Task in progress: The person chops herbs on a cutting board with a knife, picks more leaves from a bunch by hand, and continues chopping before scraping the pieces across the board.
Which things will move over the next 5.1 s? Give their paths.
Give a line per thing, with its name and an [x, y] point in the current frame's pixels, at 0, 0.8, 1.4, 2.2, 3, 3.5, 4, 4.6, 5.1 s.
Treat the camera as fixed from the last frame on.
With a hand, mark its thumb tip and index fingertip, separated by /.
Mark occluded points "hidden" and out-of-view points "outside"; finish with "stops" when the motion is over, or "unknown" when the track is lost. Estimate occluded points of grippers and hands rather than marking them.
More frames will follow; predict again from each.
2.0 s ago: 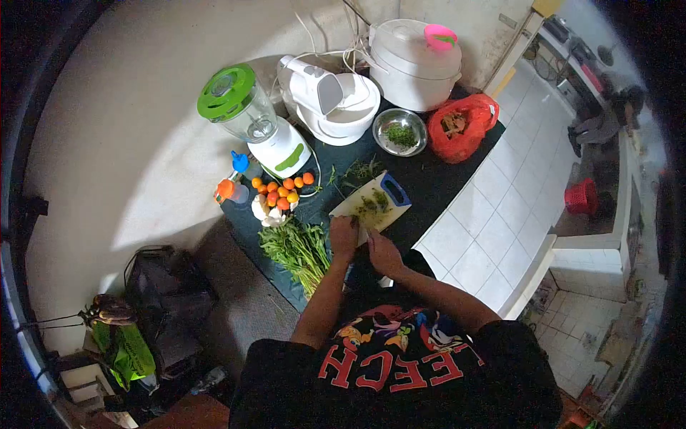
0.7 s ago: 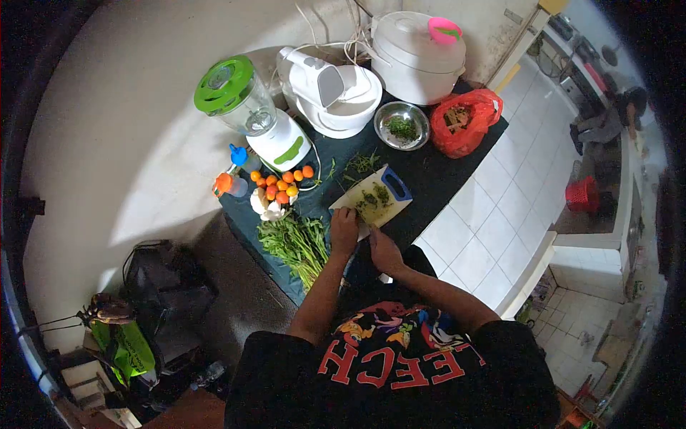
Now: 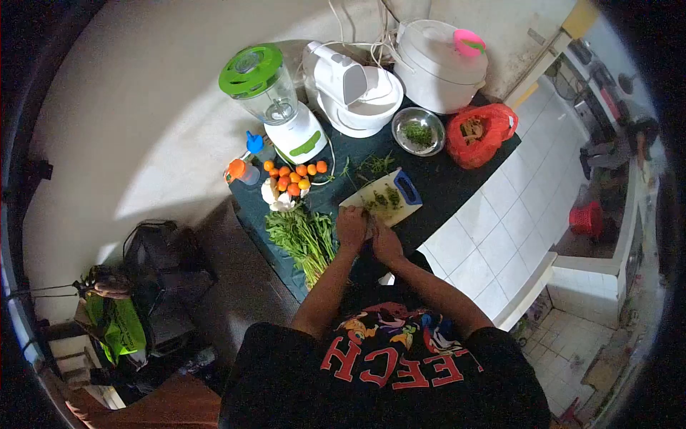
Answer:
kitchen knife with lilac handle: [370, 220] [371, 224] [371, 226] [378, 218] [366, 215] [367, 215] [370, 223] [388, 223] [392, 216]
left hand: [363, 212]/[361, 208] [362, 212]/[360, 210] [363, 218]/[363, 212] [355, 177]/[356, 172] [368, 181]/[363, 180] [360, 166]/[358, 164] [367, 176]/[368, 176] [363, 180]/[361, 180] [362, 166]/[364, 161]
right hand: [375, 227]/[375, 220] [377, 231]/[379, 224] [376, 235]/[378, 225] [393, 240]/[394, 225] [387, 234]/[378, 218] [388, 233]/[380, 218] [386, 245]/[383, 228] [412, 250]/[412, 234] [411, 245]/[413, 231]

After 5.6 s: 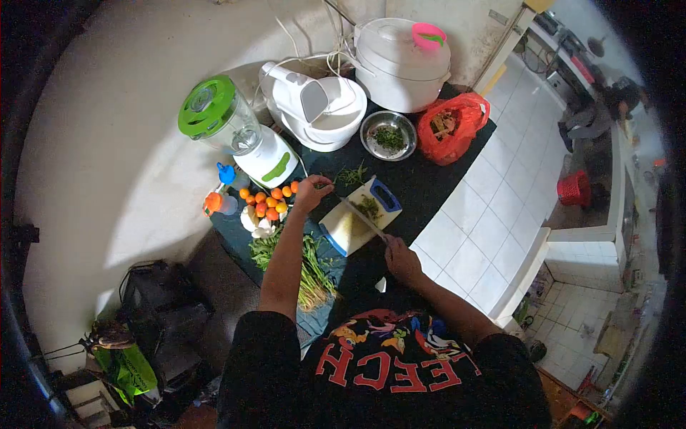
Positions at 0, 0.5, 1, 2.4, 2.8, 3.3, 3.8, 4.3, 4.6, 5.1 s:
few green herb sprigs: [325, 186] [343, 215] [350, 220] stops
left hand: [331, 184]/[328, 179] [344, 213]/[341, 207] [349, 218]/[348, 213] stops
right hand: [388, 249]/[389, 236] [387, 248]/[387, 235] [381, 257]/[379, 242] [372, 247]/[373, 232] [370, 250]/[371, 233] [368, 249]/[368, 230] [366, 250]/[368, 231] [367, 250]/[368, 237] [365, 241]/[366, 227] [363, 239]/[364, 227]

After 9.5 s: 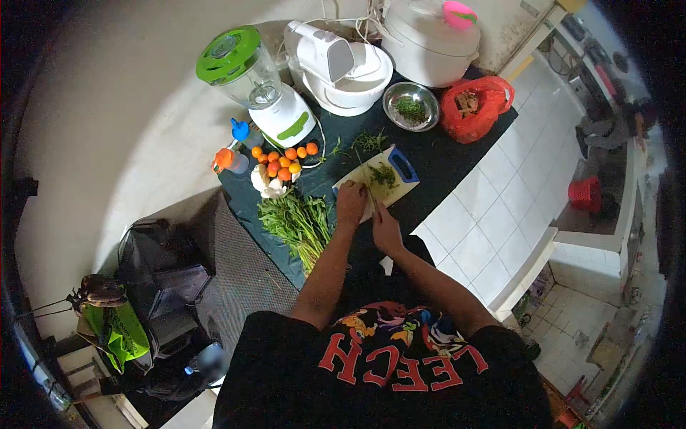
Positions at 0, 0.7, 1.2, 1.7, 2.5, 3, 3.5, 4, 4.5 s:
left hand: [362, 188]/[361, 185] [365, 189]/[363, 186] [366, 188]/[362, 189] [365, 188]/[362, 188] [366, 188]/[363, 187] [344, 174]/[344, 167] [356, 136]/[351, 138] [356, 135]/[354, 139] [354, 167]/[352, 172]
right hand: [375, 208]/[378, 194] [383, 214]/[383, 198] [385, 211]/[382, 197] [388, 210]/[385, 198] [388, 206]/[383, 192] [413, 210]/[407, 197] [390, 205]/[386, 192] [386, 149]/[390, 147] [375, 125]/[379, 125]

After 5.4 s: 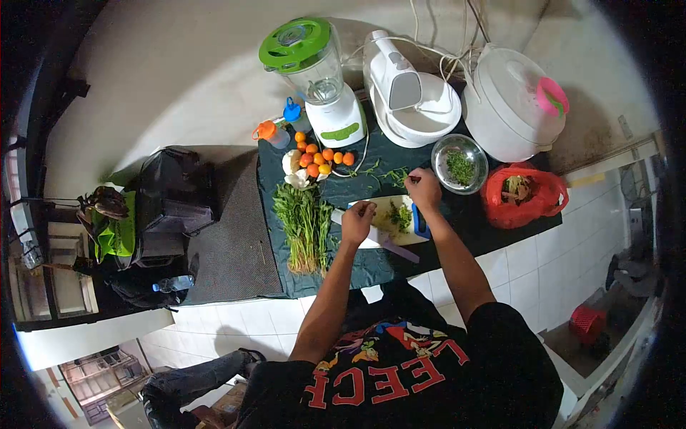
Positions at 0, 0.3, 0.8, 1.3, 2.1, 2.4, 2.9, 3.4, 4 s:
thin leafy herb stalks: [408, 178] [398, 179] [396, 178] [383, 176] [383, 182] [388, 176] [381, 188] [375, 188] [367, 189]
left hand: [373, 203]/[373, 202] [392, 178]/[389, 173] [396, 172]/[395, 171] [381, 167]/[383, 165] [370, 167]/[375, 167] [384, 174]/[387, 174] [381, 183]/[380, 182] [372, 193]/[368, 185] [356, 181]/[364, 185]
right hand: [407, 176]/[411, 174] [403, 175]/[406, 171] [399, 178]/[401, 172] [386, 173]/[385, 166] [398, 189]/[398, 184] [397, 173]/[394, 167] [389, 186]/[386, 181] [382, 184]/[382, 180] [373, 184]/[375, 182]

